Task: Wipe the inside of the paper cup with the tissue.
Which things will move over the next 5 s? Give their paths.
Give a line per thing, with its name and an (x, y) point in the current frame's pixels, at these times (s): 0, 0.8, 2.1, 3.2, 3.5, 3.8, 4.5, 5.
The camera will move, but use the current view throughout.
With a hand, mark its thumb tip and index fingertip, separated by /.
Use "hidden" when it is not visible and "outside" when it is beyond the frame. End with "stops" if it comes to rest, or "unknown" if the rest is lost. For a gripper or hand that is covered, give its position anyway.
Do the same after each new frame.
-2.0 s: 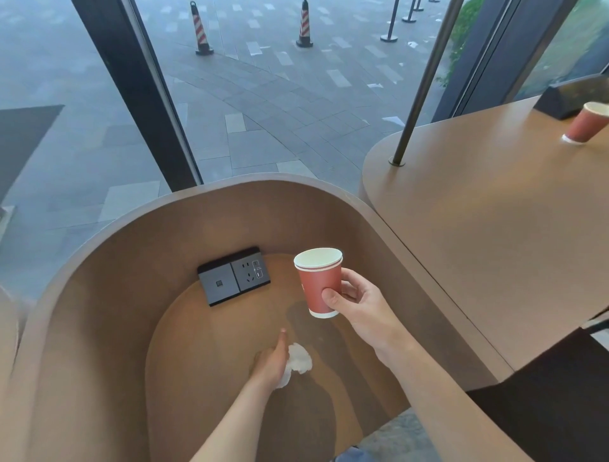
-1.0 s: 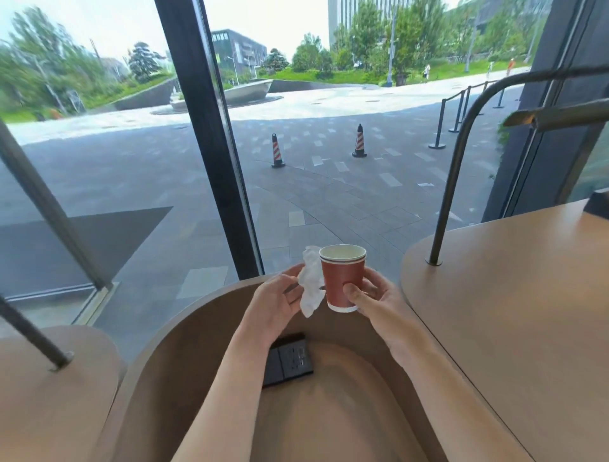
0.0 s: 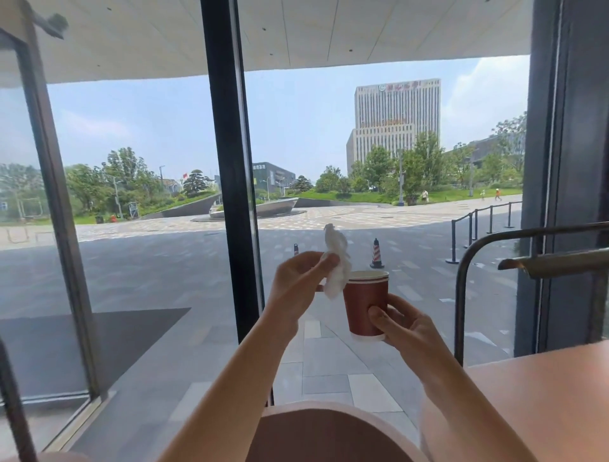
stacked red paper cups: (366, 304) (359, 282) (357, 308) outside hidden hidden hidden hidden
crumpled white tissue: (336, 259) (357, 253) hidden hidden hidden hidden hidden hidden
left hand: (333, 252)/(338, 258) (352, 224)/(357, 259) (325, 236)/(356, 281) (475, 348)/(533, 366) outside unknown
right hand: (371, 314)/(365, 294) (362, 289)/(362, 269) (358, 313)/(358, 296) outside unknown

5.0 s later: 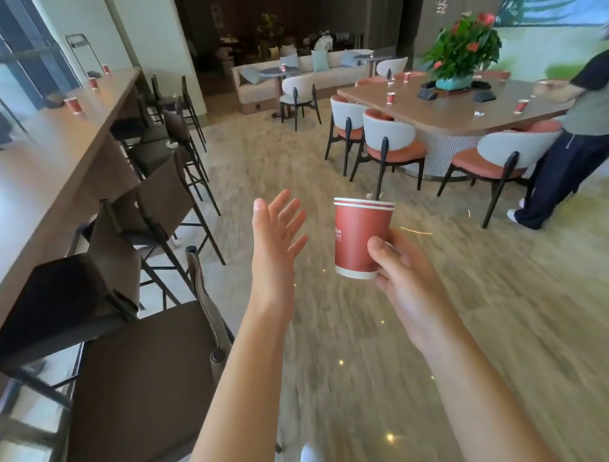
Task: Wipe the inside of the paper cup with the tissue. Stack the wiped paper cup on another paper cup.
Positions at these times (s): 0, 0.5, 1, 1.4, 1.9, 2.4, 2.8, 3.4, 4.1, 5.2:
stacked red paper cups: (362, 237) (273, 181) (237, 166) (231, 154) (230, 129) (176, 131) (124, 122) (71, 128) (66, 115) outside
left hand: (262, 199)/(293, 188) (213, 162)/(239, 159) (178, 149)/(203, 148) (179, 143)/(197, 144) (187, 118)/(199, 122) (117, 130)/(128, 131) (69, 123)/(80, 126) (24, 125)/(20, 133) (35, 102)/(14, 119) outside
right hand: (368, 241)/(359, 228) (275, 181)/(274, 177) (239, 165)/(239, 163) (233, 152)/(231, 152) (233, 126)/(230, 128) (177, 127)/(172, 130) (125, 120)/(122, 121) (76, 124)/(65, 127) (73, 110)/(57, 119) outside

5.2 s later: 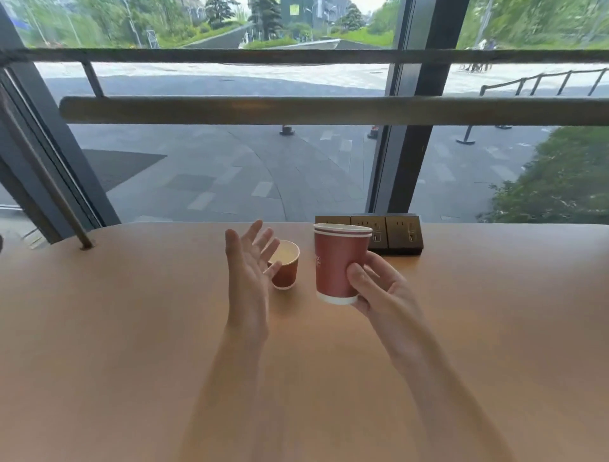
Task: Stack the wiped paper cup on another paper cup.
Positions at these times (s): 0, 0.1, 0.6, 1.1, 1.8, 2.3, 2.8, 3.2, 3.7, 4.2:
stacked red paper cups: (341, 263) (326, 255) (309, 227) (295, 226) (289, 239) (280, 242) (269, 249) (267, 249) (271, 250) (280, 247)
red paper cup: (285, 265) (285, 265) (285, 265) (285, 265) (285, 265) (285, 265) (285, 265) (269, 269) (274, 268) (282, 264)
crumpled white tissue: hidden hidden hidden (303, 217) (295, 235) (284, 241) (271, 250) (268, 250) (272, 251) (280, 246)
left hand: (228, 230)/(264, 217) (220, 222)/(254, 213) (224, 220)/(248, 214) (225, 229)/(252, 223) (221, 228)/(255, 223) (223, 227)/(257, 222) (226, 227)/(259, 222) (217, 227)/(251, 222) (206, 232)/(240, 224) (210, 230)/(245, 222)
right hand: (349, 269)/(342, 249) (333, 259)/(327, 243) (307, 236)/(311, 222) (288, 243)/(307, 205) (281, 259)/(299, 223) (276, 250)/(293, 229) (273, 254)/(288, 233) (258, 255)/(274, 233) (257, 267)/(279, 234) (267, 266)/(285, 242)

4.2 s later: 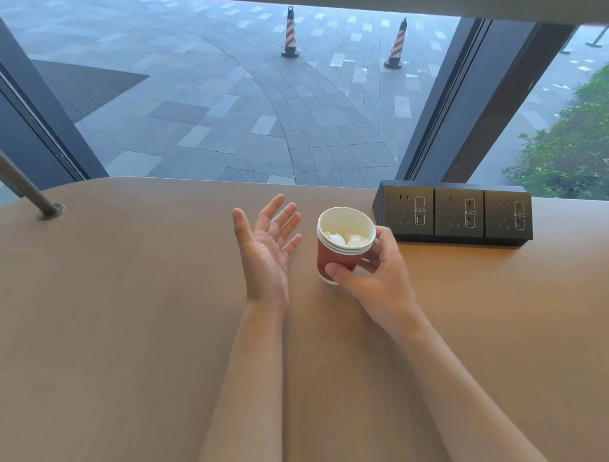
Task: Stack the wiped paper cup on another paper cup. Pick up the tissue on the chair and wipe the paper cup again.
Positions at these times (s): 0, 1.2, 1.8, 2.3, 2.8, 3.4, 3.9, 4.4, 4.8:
stacked red paper cups: (344, 240) outside hidden hidden hidden outside outside outside outside
red paper cup: (339, 258) outside hidden hidden hidden outside outside outside outside
crumpled white tissue: (345, 239) outside hidden hidden hidden outside outside outside hidden
left hand: (237, 210)/(286, 194) outside unknown
right hand: (325, 270)/(351, 232) outside unknown

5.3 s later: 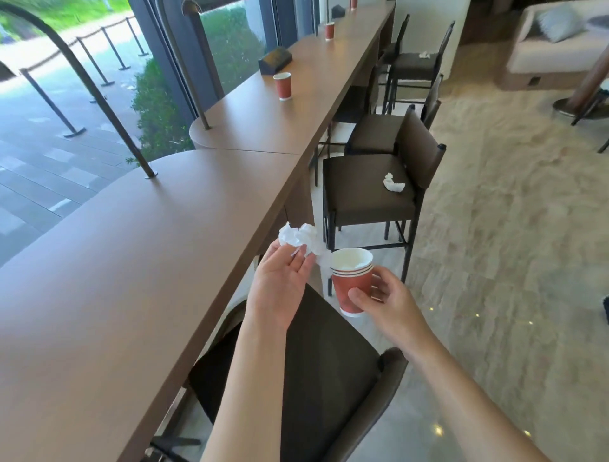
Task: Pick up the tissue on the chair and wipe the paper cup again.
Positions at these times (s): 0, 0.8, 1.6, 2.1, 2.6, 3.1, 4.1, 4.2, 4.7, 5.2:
stacked red paper cups: (351, 273) (553, 229) (547, 196) (531, 144) (476, 128) (445, 89) (415, 80) (409, 78) (388, 85) (389, 90)
red paper cup: (353, 290) (556, 246) (548, 212) (533, 155) (478, 137) (449, 96) (418, 86) (412, 84) (389, 90) (391, 95)
crumpled white tissue: (304, 239) (571, 201) (550, 181) (529, 137) (476, 118) (455, 69) (414, 77) (409, 75) (388, 82) (389, 87)
left hand: (298, 241)/(299, 234) (540, 207)/(556, 212) (546, 165)/(548, 197) (529, 122)/(525, 147) (470, 98)/(476, 123) (457, 42)/(442, 69) (392, 73)/(379, 74) (389, 70)/(377, 72) (365, 72)/(360, 77) (359, 104)/(365, 109)
right hand: (345, 288)/(360, 264) (558, 250)/(549, 213) (549, 216)/(542, 189) (528, 157)/(530, 137) (478, 134)/(472, 125) (446, 96)/(442, 83) (418, 85)/(414, 79) (412, 81)/(409, 77) (388, 90)/(388, 83) (390, 94)/(390, 89)

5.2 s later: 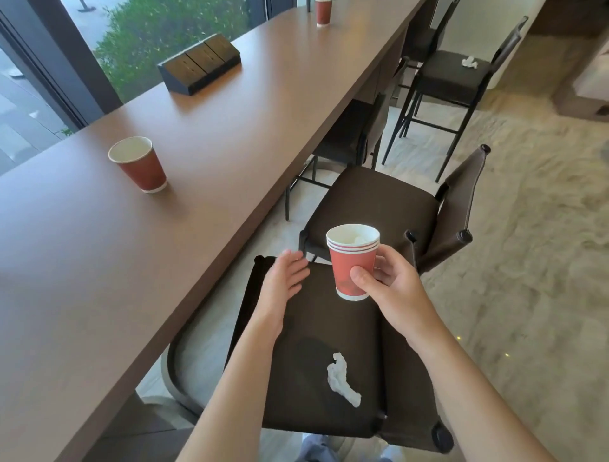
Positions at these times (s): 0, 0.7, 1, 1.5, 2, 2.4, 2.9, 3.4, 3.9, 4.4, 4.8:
stacked red paper cups: (353, 254) (366, 291) (370, 296) (378, 293) (482, 234) outside outside outside outside outside outside
red paper cup: (353, 271) (370, 307) (374, 313) (382, 310) (480, 256) outside outside outside outside outside outside
crumpled white tissue: (342, 380) (344, 381) (345, 381) (352, 354) (417, 239) outside outside outside outside outside outside
left hand: (289, 250)/(307, 252) (333, 338)/(349, 368) (326, 346)/(346, 375) (338, 339)/(346, 336) (403, 226)/(404, 223) outside outside outside outside outside outside
right hand: (350, 271)/(356, 250) (369, 308)/(369, 284) (374, 313)/(373, 289) (378, 311)/(382, 287) (483, 259)/(480, 229) outside outside outside outside outside outside

